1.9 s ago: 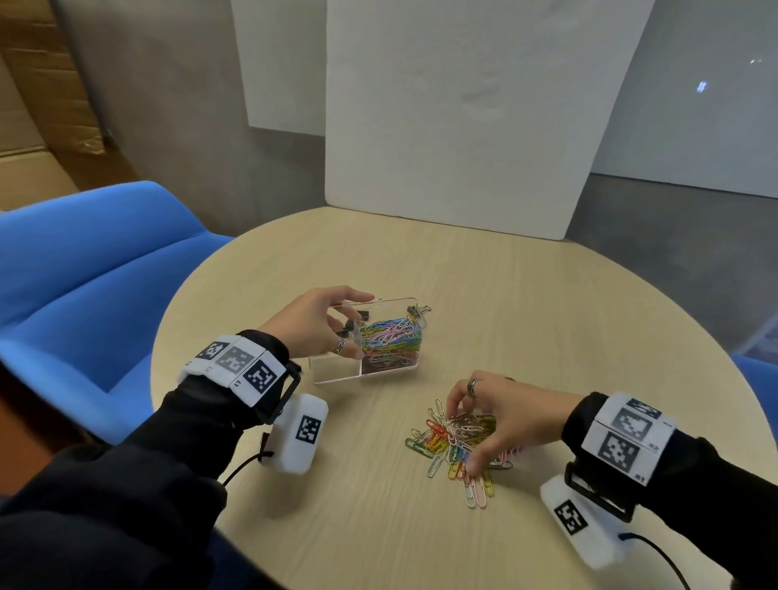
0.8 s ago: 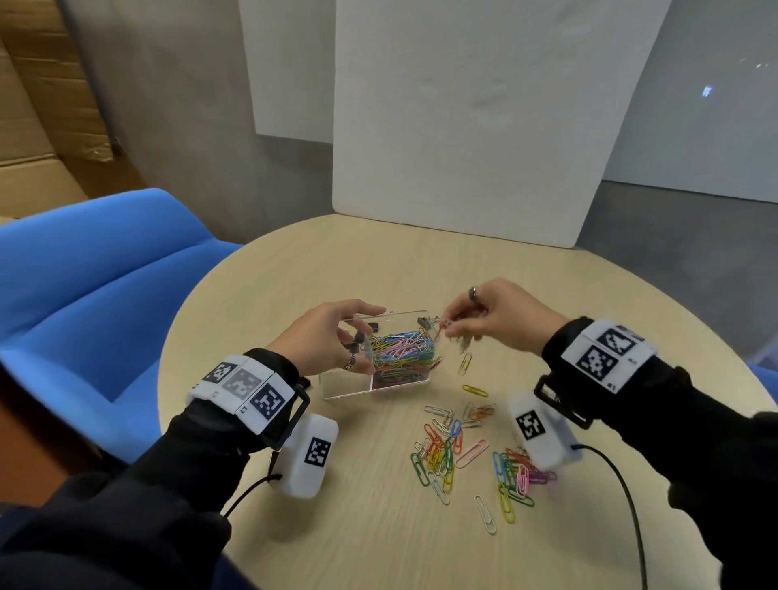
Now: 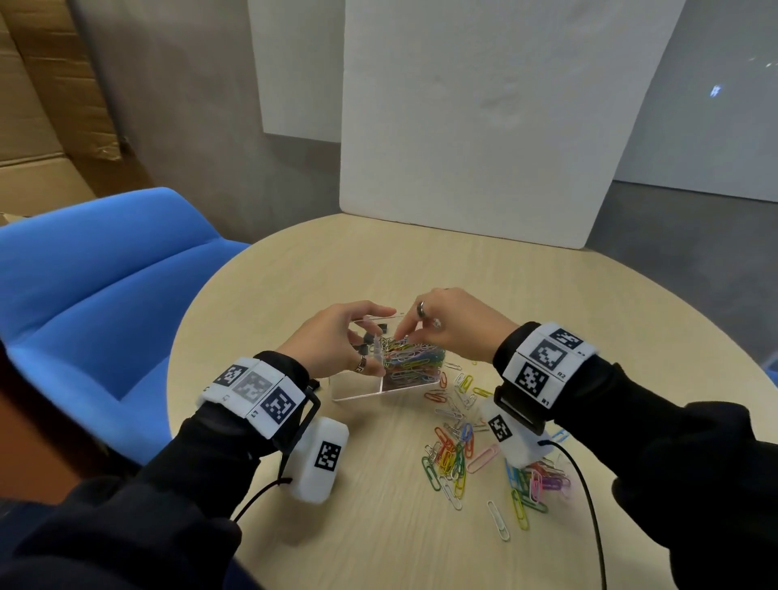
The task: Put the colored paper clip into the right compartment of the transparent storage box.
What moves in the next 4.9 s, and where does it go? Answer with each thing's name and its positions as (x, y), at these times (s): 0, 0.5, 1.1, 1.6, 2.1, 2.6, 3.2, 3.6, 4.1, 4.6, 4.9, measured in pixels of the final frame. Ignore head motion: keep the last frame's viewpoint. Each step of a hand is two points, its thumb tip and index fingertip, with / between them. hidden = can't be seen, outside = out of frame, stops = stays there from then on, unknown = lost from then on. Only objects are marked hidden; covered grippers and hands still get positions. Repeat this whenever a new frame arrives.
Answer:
transparent storage box: (385, 358) (386, 357) (385, 351) (383, 347) (382, 346) (382, 346) (383, 347) (383, 346) (382, 349) (381, 343) (380, 342)
bunch of colored paper clips: hidden hidden hidden hidden (462, 428) (455, 433) (450, 440) (452, 419) (409, 327) hidden hidden
left hand: (385, 373)/(397, 313) (384, 374)/(397, 313) (383, 364)/(395, 308) (381, 359)/(390, 302) stops
right hand: (408, 335)/(392, 336) (418, 333)/(397, 349) (463, 363)/(446, 367) (472, 367)/(448, 358) (492, 362)/(466, 363) (441, 451)/(434, 421) (437, 454)/(434, 436) (443, 418)/(440, 408) (410, 324)/(401, 315) (416, 392)/(379, 395) (469, 398)/(431, 417)

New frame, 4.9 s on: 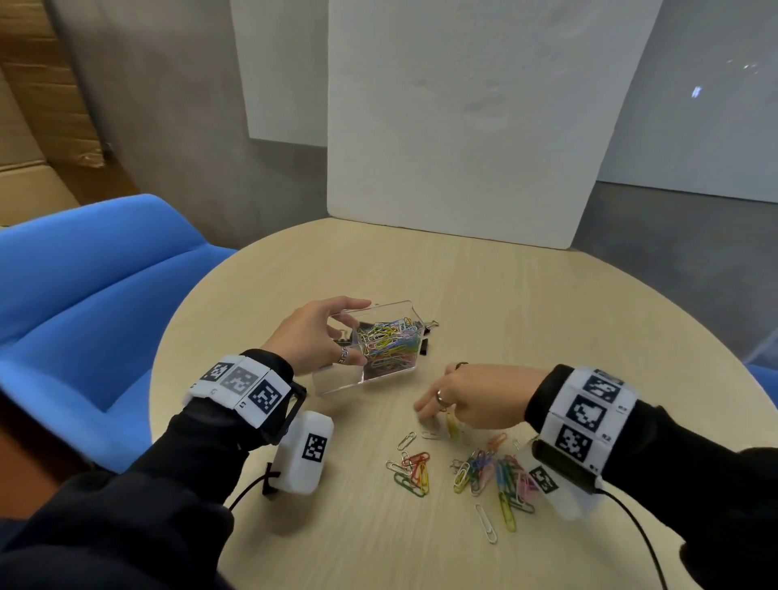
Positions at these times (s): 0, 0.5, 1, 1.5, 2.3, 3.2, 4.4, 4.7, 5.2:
transparent storage box: (366, 347) (366, 348) (367, 348) (365, 347) (366, 347) (366, 354) (368, 358) (372, 378) (369, 377)
bunch of colored paper clips: hidden (506, 475) (506, 475) (491, 466) (480, 436) (384, 332) hidden hidden hidden
left hand: (366, 361)/(372, 302) (366, 360)/(372, 303) (366, 358)/(371, 302) (366, 359)/(371, 303) (366, 360)/(371, 302) (364, 364)/(373, 306) (365, 369)/(373, 311) (373, 385)/(373, 317) (488, 567)/(498, 491)
right hand: (456, 401)/(419, 421) (524, 434)/(539, 415) (544, 492)/(516, 445) (503, 504)/(461, 448) (476, 443)/(467, 423) (386, 331)/(380, 309) (448, 357)/(446, 355) (510, 456)/(512, 458) outside

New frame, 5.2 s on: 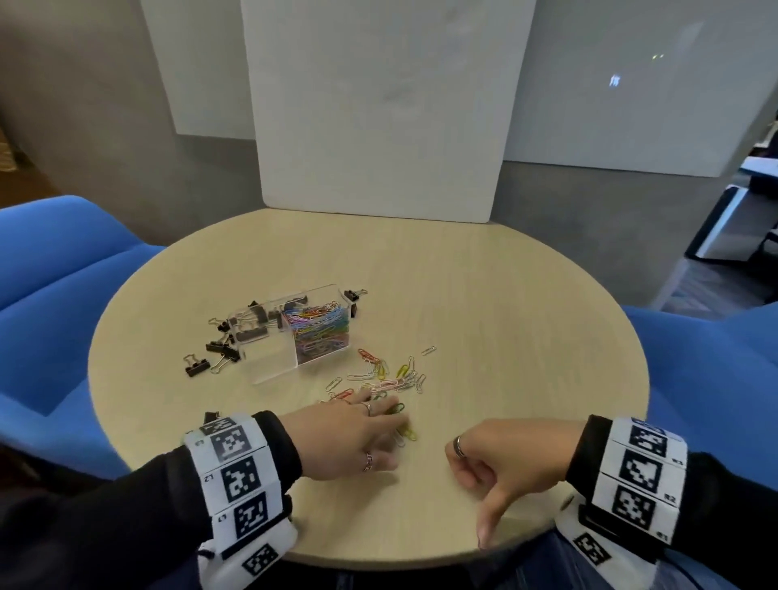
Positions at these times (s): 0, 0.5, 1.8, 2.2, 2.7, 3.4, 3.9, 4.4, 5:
bunch of colored paper clips: hidden hidden (379, 385) (373, 379) (363, 379) (362, 304) (306, 314) (308, 316) hidden
left hand: (395, 461)/(408, 410) (399, 433)/(390, 418) (347, 381)/(348, 369) (332, 300)/(326, 284) (305, 344)/(297, 289) (292, 352)/(289, 299) (292, 352)/(288, 299) (292, 350)/(289, 299) (285, 338)/(282, 290)
right hand: (473, 539)/(471, 486) (416, 363)/(426, 347) (390, 355)/(393, 353) (353, 394)/(359, 356) (352, 389)/(352, 375) (352, 316)/(353, 314) (310, 309)/(298, 299) (314, 302)/(306, 305) (370, 370)/(343, 376)

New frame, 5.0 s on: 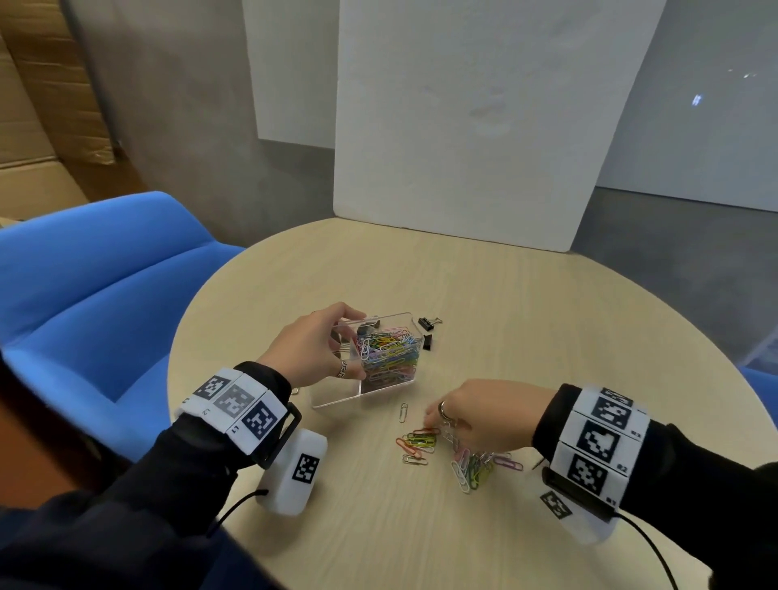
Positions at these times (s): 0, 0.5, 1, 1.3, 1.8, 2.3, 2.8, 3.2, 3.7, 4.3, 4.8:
bunch of colored paper clips: (417, 445) (417, 447) (419, 448) (418, 451) (407, 328) hidden hidden hidden hidden hidden hidden
bunch of colored paper clips: hidden hidden hidden hidden (469, 450) (469, 450) (473, 458) (471, 463) (458, 453) (381, 340) hidden
right hand: (454, 420)/(420, 419) (432, 436)/(409, 429) (419, 454)/(407, 445) (423, 449)/(412, 444) (405, 320)/(400, 321) (420, 346)/(413, 336) (459, 430)/(448, 426) (462, 491)/(442, 458) (452, 456)/(447, 451) (388, 332)/(381, 328) (465, 425)/(453, 406)

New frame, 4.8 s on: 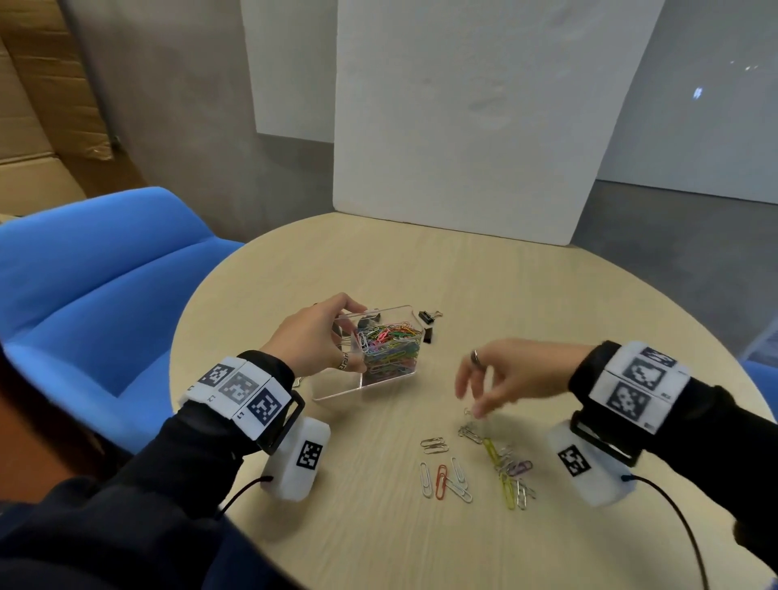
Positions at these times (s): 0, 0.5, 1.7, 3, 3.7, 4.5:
small bunch of paper clips: (514, 468) (509, 460) (503, 439) (507, 447) (492, 438) (481, 393)
right hand: (465, 416)/(453, 397) (509, 503)/(490, 428) (471, 412)/(475, 421) (506, 467)/(498, 442) (487, 438)/(498, 440) (472, 390)/(477, 391)

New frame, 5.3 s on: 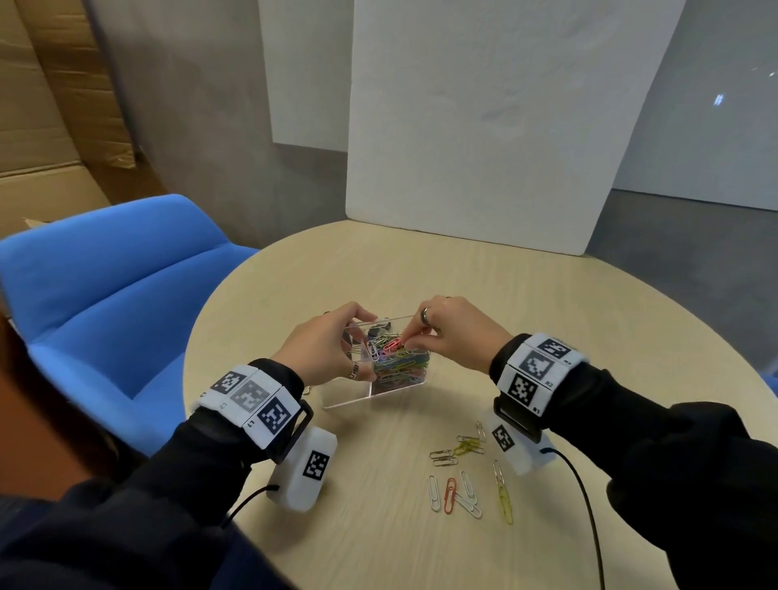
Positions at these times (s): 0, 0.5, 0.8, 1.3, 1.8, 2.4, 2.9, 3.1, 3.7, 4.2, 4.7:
bunch of white and red paper clips: (453, 495) (453, 495) (453, 497) (454, 502) (459, 504) (470, 499) (446, 469) (431, 429) (443, 453) (454, 455) (423, 341)
bunch of yellow and silver paper clips: (503, 494) (503, 494) (502, 497) (503, 500) (504, 504) (506, 487) (487, 437) (484, 436) (511, 435) (510, 435) (440, 341)
left hand: (377, 374)/(376, 320) (417, 353)/(411, 301) (418, 482)/(455, 467) (441, 501)/(443, 491) (451, 501)/(486, 477) (467, 492)/(468, 475) (453, 465)/(445, 456) (432, 427)/(424, 419) (426, 436)/(445, 447) (445, 446)/(451, 446) (422, 367)/(424, 366)
right hand: (405, 339)/(398, 338) (469, 399)/(457, 388) (508, 511)/(480, 480) (494, 473)/(502, 476) (505, 513)/(485, 493) (499, 493)/(508, 486) (485, 444)/(489, 443) (480, 444)/(483, 440) (505, 439)/(510, 442) (506, 438)/(512, 441) (443, 333)/(445, 338)

